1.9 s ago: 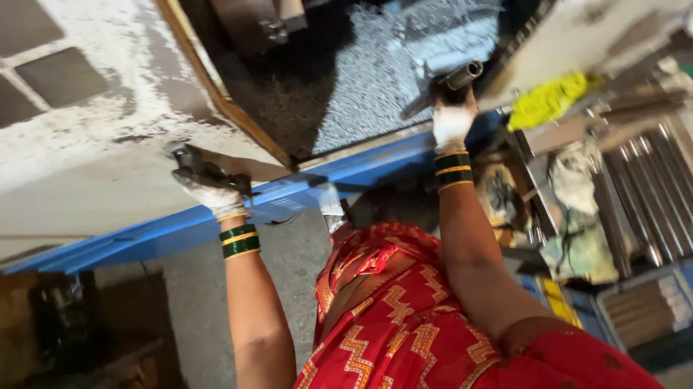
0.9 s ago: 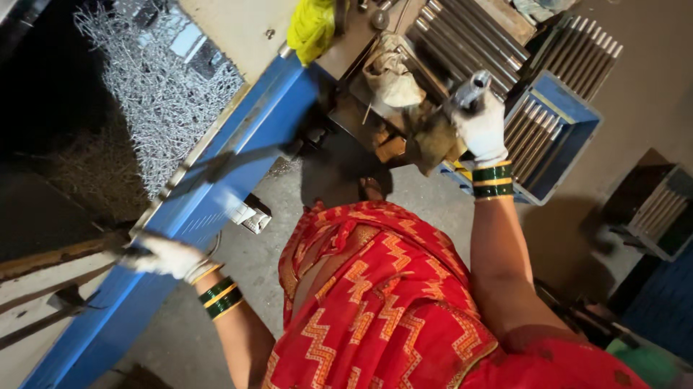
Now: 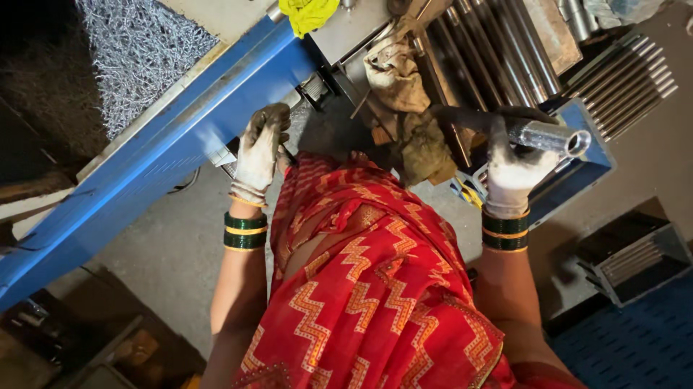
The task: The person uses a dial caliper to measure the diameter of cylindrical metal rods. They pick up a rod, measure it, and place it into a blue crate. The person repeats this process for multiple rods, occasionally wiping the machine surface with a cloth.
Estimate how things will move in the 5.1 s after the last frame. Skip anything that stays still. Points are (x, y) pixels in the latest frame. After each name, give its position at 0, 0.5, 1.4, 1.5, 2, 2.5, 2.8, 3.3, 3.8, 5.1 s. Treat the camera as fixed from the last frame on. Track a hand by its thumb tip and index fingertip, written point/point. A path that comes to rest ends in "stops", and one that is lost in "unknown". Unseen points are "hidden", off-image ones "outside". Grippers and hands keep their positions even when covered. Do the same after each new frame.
hollow steel rod with machined end: (509, 128) (476, 147) (534, 130) (525, 113) (376, 24) (344, 8) (345, 12) (363, 3) outside outside
left hand: (281, 136)/(283, 116) (286, 120)/(292, 106) (295, 138)/(304, 123) (296, 135)/(306, 121) (302, 129)/(302, 113) (345, 77)/(318, 37) (355, 47)/(336, 17) (353, 42)/(349, 22) (348, 23)/(347, 9) (351, 17)/outside
right hand: (497, 124)/(522, 115) (462, 142)/(475, 134) (543, 121)/(558, 114) (536, 108)/(557, 98) (367, 25)/outside (328, 9)/outside (332, 16)/outside (326, 26)/(327, 4) (343, 7)/outside (341, 3)/outside

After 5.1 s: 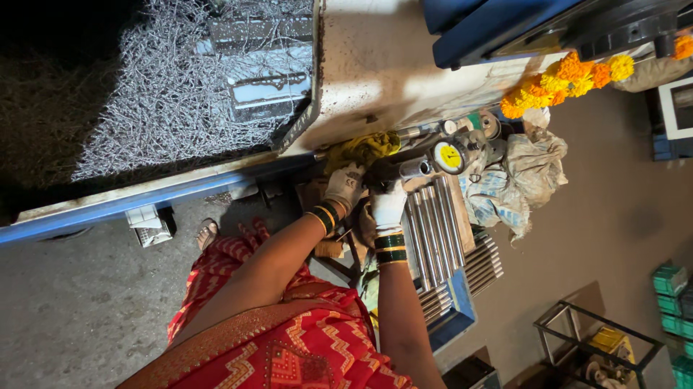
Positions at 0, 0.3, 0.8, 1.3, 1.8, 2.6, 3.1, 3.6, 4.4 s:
hollow steel rod with machined end: (392, 172) (388, 174) (369, 175) (376, 174) (376, 174) (376, 174) hidden hidden hidden
dark steel rod: hidden hidden (399, 234) (401, 235) (426, 257) (187, 219) (36, 8) outside outside
left hand: (366, 184)/(365, 170) (364, 188)/(362, 170) (351, 212)/(338, 192) (356, 259)/(349, 242) (311, 268)/(310, 254) outside outside outside outside
right hand: (370, 179)/(380, 172) (367, 184)/(374, 174) (395, 255)/(410, 246) (402, 259)/(407, 250) (420, 285)/(421, 276) (212, 262)/(218, 233) (97, 75)/(86, 32) outside outside

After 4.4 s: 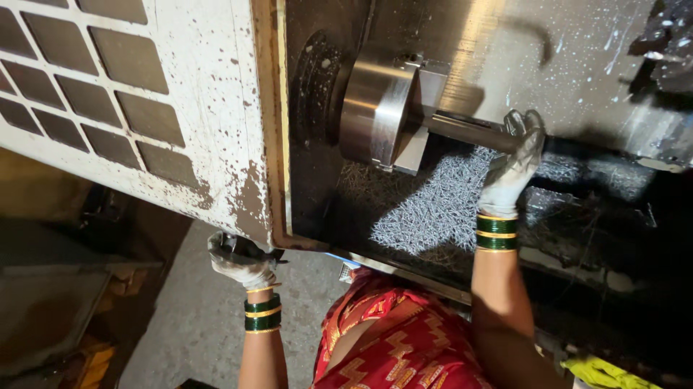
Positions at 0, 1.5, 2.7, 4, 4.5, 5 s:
dark steel rod: (476, 131) (443, 131) (446, 116) hidden hidden hidden
white sliding machine door with grid window: (141, 130) (104, 173) (141, 101) (390, 177) (424, 178) (423, 238)
left hand: (239, 235)/(226, 234) (251, 252)/(210, 253) (230, 230)/(237, 218) (479, 333)/(493, 307) (510, 338)/(517, 321) (504, 332)/(502, 307)
right hand: (538, 149)/(533, 111) (463, 108)/(456, 95) (423, 230)/(429, 205) unknown

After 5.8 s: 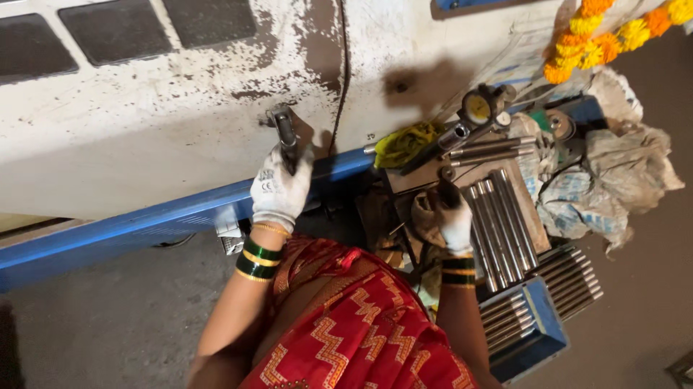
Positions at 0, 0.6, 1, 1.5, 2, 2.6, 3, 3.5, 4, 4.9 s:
hollow steel rod with machined end: (433, 149) (438, 151) (454, 165) (448, 169) (452, 186) (454, 187) (465, 175) (444, 174) (450, 176) (471, 186)
long dial bore gauge with white face: (476, 135) (476, 135) (476, 135) (476, 135) (476, 135) (476, 135) (476, 135) (478, 135) (562, 127) (563, 139)
left hand: (306, 157)/(291, 152) (386, 200)/(365, 182) (441, 192)/(425, 152) (439, 155)/(439, 142) (411, 178)/(414, 156) (439, 184)/(443, 171) (420, 177)/(423, 169) (399, 182)/(397, 169) (394, 157)/(409, 145) (436, 169)/(445, 155)
right hand: (431, 191)/(438, 179) (402, 162)/(420, 157) (400, 172)/(411, 163) (418, 176)/(412, 161) (428, 179)/(416, 172) (413, 197)/(412, 183) (487, 146)/(484, 143) (479, 126)/(479, 125) (548, 132)/(549, 126) (531, 153)/(555, 135)

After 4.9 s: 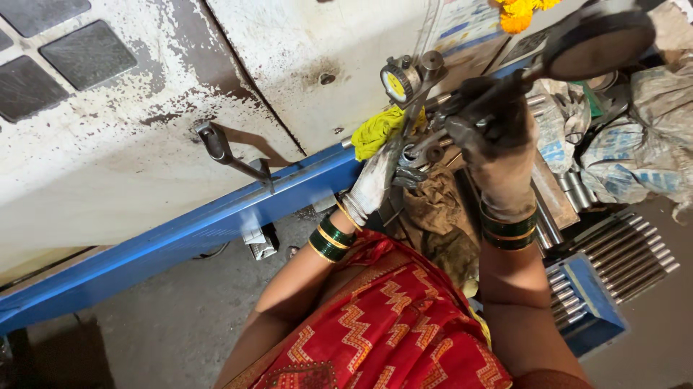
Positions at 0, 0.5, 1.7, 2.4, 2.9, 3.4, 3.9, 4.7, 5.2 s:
hollow steel rod with machined end: (407, 168) (407, 166) (395, 156) stops
long dial bore gauge with white face: (498, 97) (476, 106) (449, 91) (448, 96) (449, 95) (450, 100) (451, 102) (440, 107) (444, 107)
left hand: (395, 152)/(408, 135) (391, 157)/(398, 140) (382, 140)/(393, 123) stops
right hand: (446, 122)/(470, 96) (436, 124)/(458, 88) (422, 118)/(437, 78) (425, 117)/(441, 78) (423, 122)/(437, 92) (423, 120)/(442, 79) (422, 123)/(442, 85) (418, 120)/(434, 97) (420, 120)/(437, 97)

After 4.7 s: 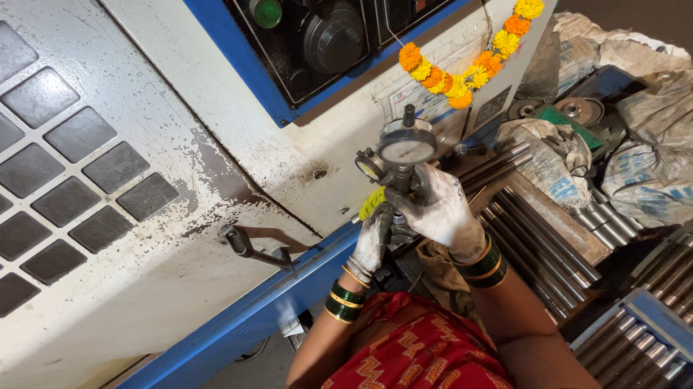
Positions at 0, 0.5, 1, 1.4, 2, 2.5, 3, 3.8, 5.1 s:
hollow steel rod with machined end: (397, 227) (397, 227) (400, 231) (405, 227) (396, 224) (391, 225) (393, 234) (417, 338) outside
long dial bore gauge with white face: (403, 182) (404, 182) (492, 127) (479, 163) (457, 171) (456, 173) (447, 174) stops
left hand: (383, 212)/(390, 199) (384, 214)/(391, 200) (393, 230)/(394, 210) (412, 229)/(407, 213) (394, 234)/(389, 218) (387, 235)/(382, 219) (387, 242)/(386, 223) (401, 326)/(417, 311) outside
right hand: (389, 195)/(395, 176) (388, 195)/(395, 176) (463, 140)/(462, 126) (472, 161)/(469, 153) (456, 173)/(451, 171) (455, 168)/(450, 169) (474, 203)/(471, 195) (412, 355)/(420, 335) outside

